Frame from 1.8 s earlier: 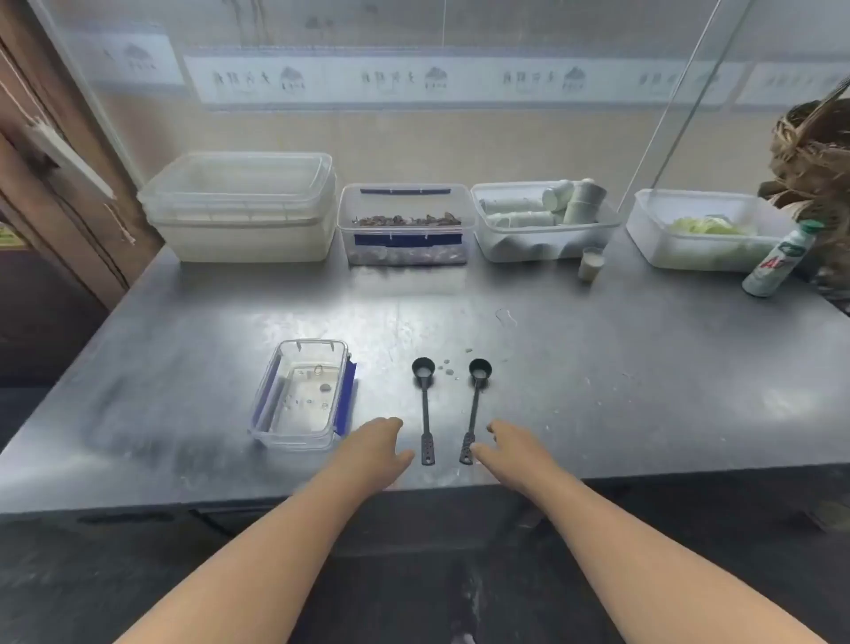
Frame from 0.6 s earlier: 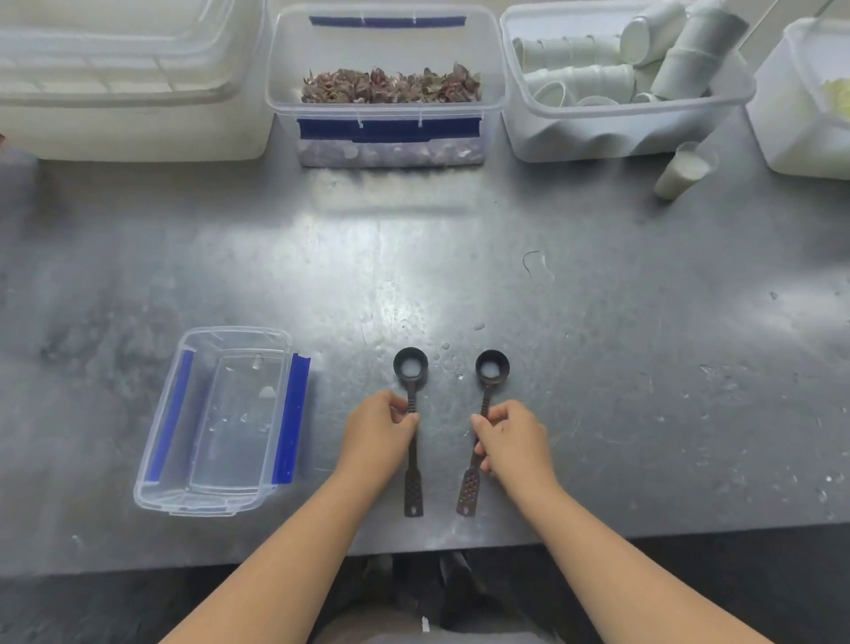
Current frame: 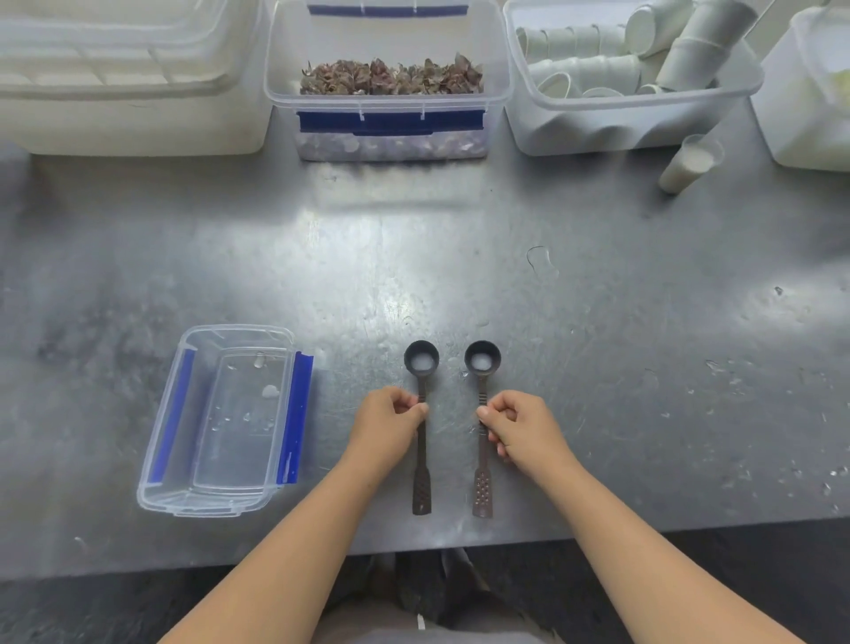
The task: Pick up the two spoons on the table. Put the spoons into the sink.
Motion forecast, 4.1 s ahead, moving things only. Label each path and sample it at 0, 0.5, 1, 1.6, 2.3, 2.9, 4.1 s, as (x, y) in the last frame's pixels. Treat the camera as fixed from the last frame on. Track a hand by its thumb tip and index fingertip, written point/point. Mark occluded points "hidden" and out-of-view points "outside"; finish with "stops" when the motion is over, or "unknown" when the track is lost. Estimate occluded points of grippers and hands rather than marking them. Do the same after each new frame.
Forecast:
black long-handled measuring spoon: (421, 426) (424, 364) (313, 298) outside hidden hidden hidden
black long-handled measuring spoon: (482, 428) (495, 346) (420, 278) outside hidden hidden hidden
left hand: (423, 405)/(420, 412) (418, 338)/(418, 341) (312, 270)/(316, 255) outside unknown
right hand: (480, 409)/(486, 423) (494, 319)/(495, 332) (414, 254)/(412, 253) outside unknown

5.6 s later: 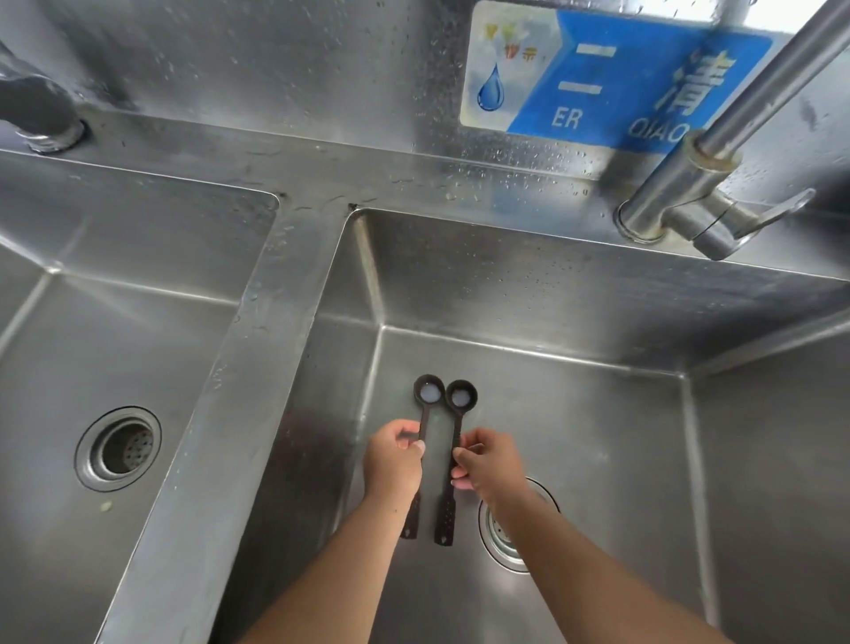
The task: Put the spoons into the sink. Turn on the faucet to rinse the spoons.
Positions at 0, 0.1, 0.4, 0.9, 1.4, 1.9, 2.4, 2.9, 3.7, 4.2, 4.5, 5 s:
left hand: (417, 447)/(423, 429) (416, 449)/(424, 431) (415, 446)/(420, 436) (410, 447)/(408, 448) (456, 416)/(458, 409) (596, 252)/(572, 190) (540, 275)/(515, 201) (525, 284)/(521, 206) (506, 295)/(514, 207) (484, 381)/(481, 313) (426, 457)/(425, 430) (429, 473)/(437, 468)
right hand: (461, 454)/(459, 454) (459, 456)/(457, 456) (458, 457)/(458, 457) (463, 460)/(464, 462) (512, 441)/(503, 443) (753, 255)/(794, 250) (724, 218)/(718, 213) (748, 230)/(718, 228) (747, 216)/(721, 210) (681, 308)/(701, 272) (521, 445)/(518, 434) (455, 456)/(462, 463)

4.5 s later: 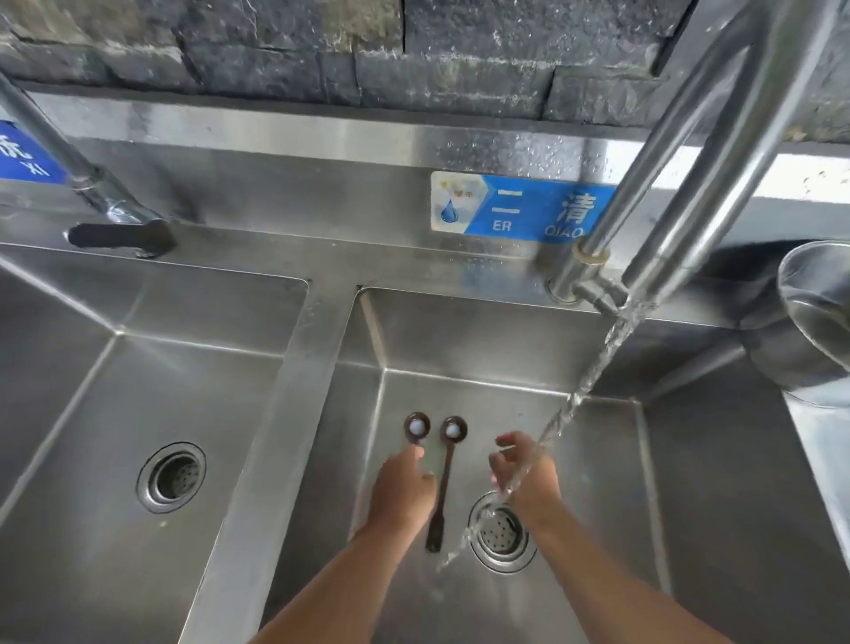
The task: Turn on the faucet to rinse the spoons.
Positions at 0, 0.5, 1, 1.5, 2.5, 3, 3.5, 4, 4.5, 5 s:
black long-handled measuring spoon: (445, 483) (446, 479) (449, 492) (452, 574) (445, 583) (431, 591) (441, 583) (444, 603) (448, 585) (444, 573)
left hand: (421, 472)/(421, 451) (426, 490)/(433, 486) (452, 495)/(448, 508) (450, 590)/(454, 586) (441, 560)/(452, 596) (427, 559)/(436, 596) (453, 556)/(456, 607) (461, 543)/(468, 576) (466, 534)/(477, 564) (456, 541)/(461, 578)
right hand: (495, 460)/(494, 452) (447, 475)/(453, 481) (460, 496)/(465, 498) (466, 570)/(462, 573) (478, 525)/(459, 526) (476, 545)/(463, 546) (478, 525)/(458, 523) (453, 512)/(448, 495) (454, 522)/(448, 499) (502, 508)/(485, 517)

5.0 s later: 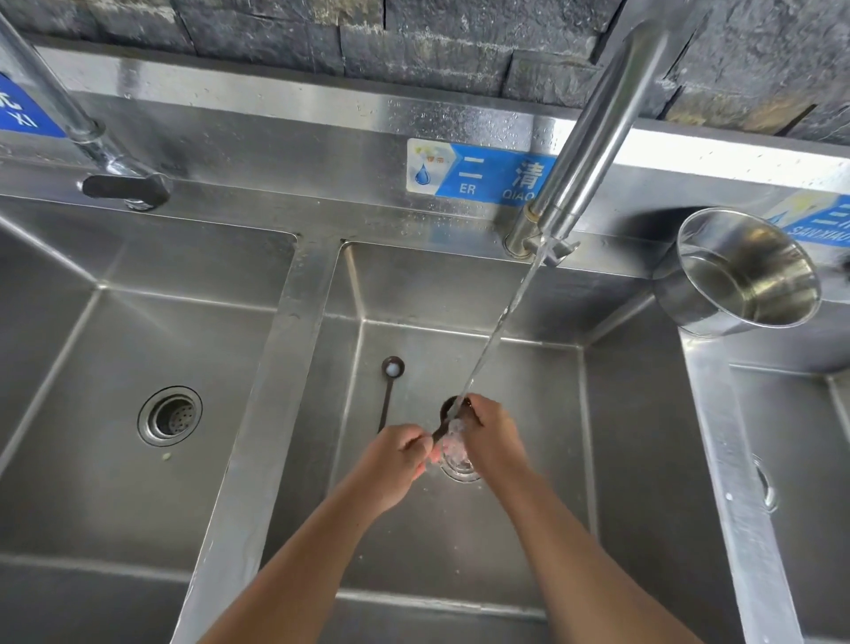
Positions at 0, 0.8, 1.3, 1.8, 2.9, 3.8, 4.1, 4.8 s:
black long-handled measuring spoon: (384, 412) (384, 412) (384, 412) (384, 412) (384, 412) (385, 414) (392, 415) (426, 434)
black long-handled measuring spoon: (417, 459) (434, 463) (500, 477) (549, 430) stops
left hand: (426, 439)/(429, 464) (431, 451)/(447, 447) (506, 452)/(525, 463) (544, 467)/(553, 464) (540, 460)/(549, 467) (380, 419)/(375, 409) (384, 416)/(384, 414) (427, 435)/(430, 434)
right hand: (462, 417)/(449, 424) (464, 421)/(446, 425) (506, 438)/(492, 443) (549, 414)/(545, 404) (552, 421)/(552, 427) (401, 415)/(404, 410) (399, 407)/(399, 400) (425, 411)/(418, 409)

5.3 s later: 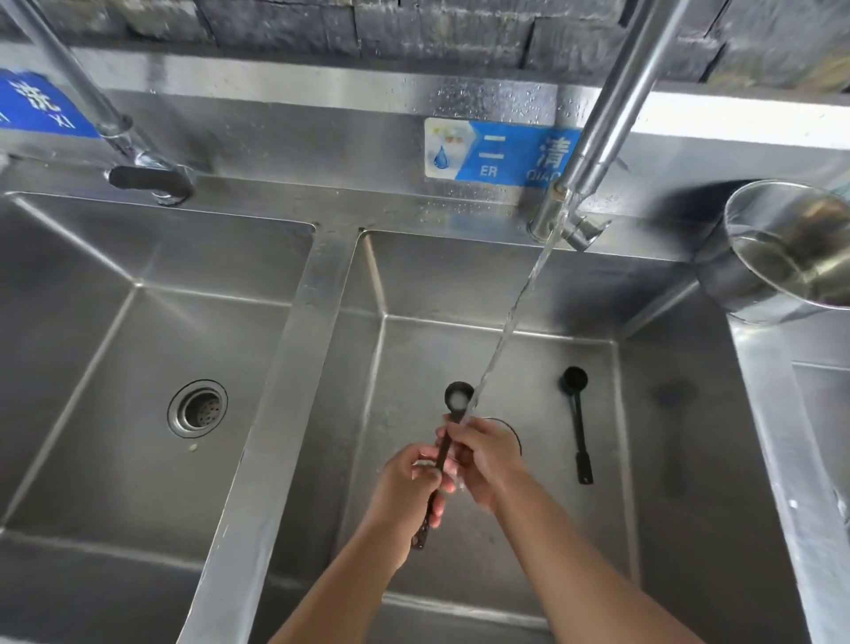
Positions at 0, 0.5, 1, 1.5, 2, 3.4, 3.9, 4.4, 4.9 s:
black long-handled measuring spoon: (440, 463) (432, 495) (434, 486) (428, 466) (418, 473) (453, 439) (474, 412) (461, 451) (531, 427)
left hand: (432, 480)/(450, 468) (419, 511)/(436, 500) (419, 504)/(446, 495) (419, 472)/(437, 482) (408, 481)/(418, 498) (442, 470)/(464, 470) (471, 417)/(488, 439) (452, 468)/(466, 491) (523, 464)/(537, 458)
right hand: (444, 433)/(442, 431) (456, 445)/(447, 434) (443, 434)/(433, 422) (452, 420)/(441, 412) (466, 431)/(455, 444) (456, 407)/(445, 413) (465, 398)/(452, 407) (457, 419)/(456, 425) (524, 426)/(514, 411)

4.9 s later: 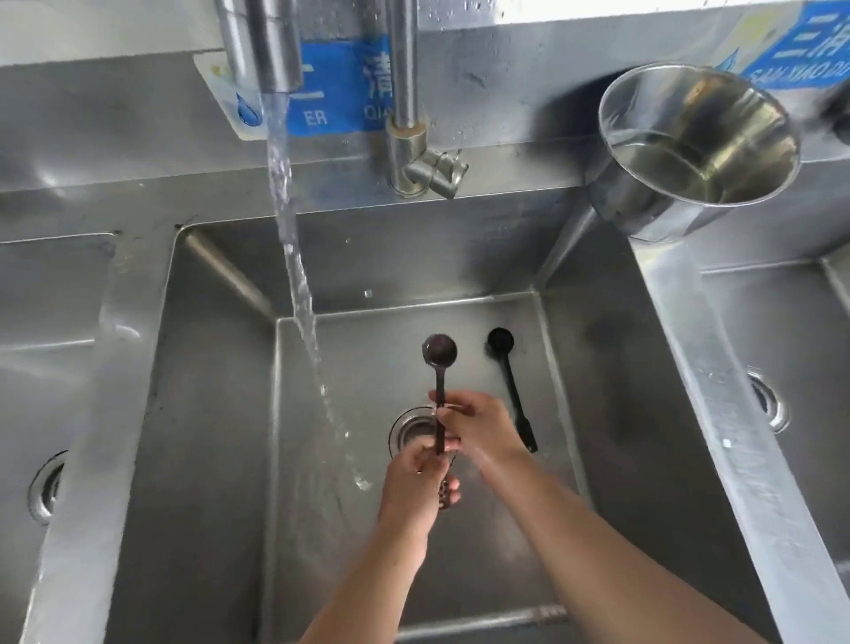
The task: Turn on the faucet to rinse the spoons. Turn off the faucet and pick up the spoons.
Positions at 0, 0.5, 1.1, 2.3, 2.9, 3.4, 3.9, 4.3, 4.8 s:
black long-handled measuring spoon: (440, 421) (478, 403) (474, 401) stops
left hand: (444, 462)/(457, 452) (482, 443)/(482, 441) (475, 437)/(473, 442) (338, 265)/(334, 190) unknown
right hand: (441, 416)/(428, 402) (473, 392)/(477, 389) (477, 391)/(478, 390) (426, 210)/(439, 163) (420, 212)/(431, 153) (429, 226)/(433, 154) (428, 228)/(440, 152) (447, 227)/(444, 156) (494, 355)/(477, 346)

